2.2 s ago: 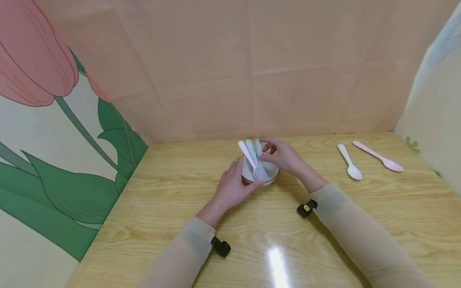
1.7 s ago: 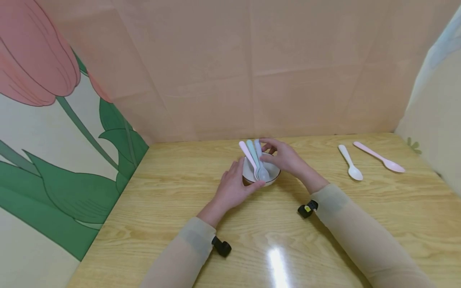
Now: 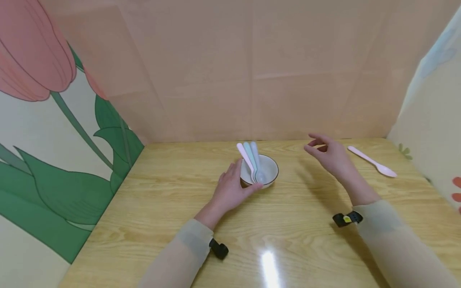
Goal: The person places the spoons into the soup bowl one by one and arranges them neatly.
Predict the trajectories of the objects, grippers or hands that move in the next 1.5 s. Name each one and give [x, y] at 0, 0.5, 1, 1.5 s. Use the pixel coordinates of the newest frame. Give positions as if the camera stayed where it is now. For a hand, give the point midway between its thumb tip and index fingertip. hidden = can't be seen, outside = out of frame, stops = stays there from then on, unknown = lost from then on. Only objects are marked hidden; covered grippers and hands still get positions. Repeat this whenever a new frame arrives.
right hand: [315, 140] [334, 138] [345, 141] [353, 146]

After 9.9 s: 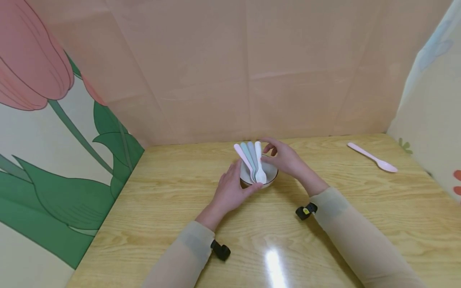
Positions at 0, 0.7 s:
right hand: [270, 149] [284, 142]

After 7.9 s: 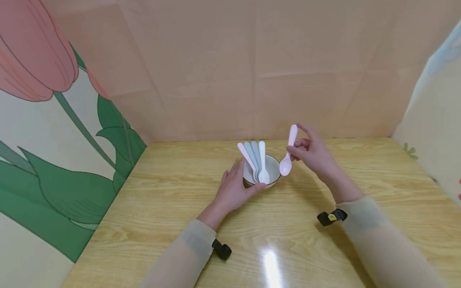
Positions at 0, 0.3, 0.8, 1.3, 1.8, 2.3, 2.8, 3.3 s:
pink plastic spoon: [290, 150] [282, 149] [272, 157] [270, 159] [269, 159] [268, 161] stops
right hand: [301, 135] [293, 135] [282, 142] [280, 143] [278, 145] [276, 149] [275, 153] [275, 153]

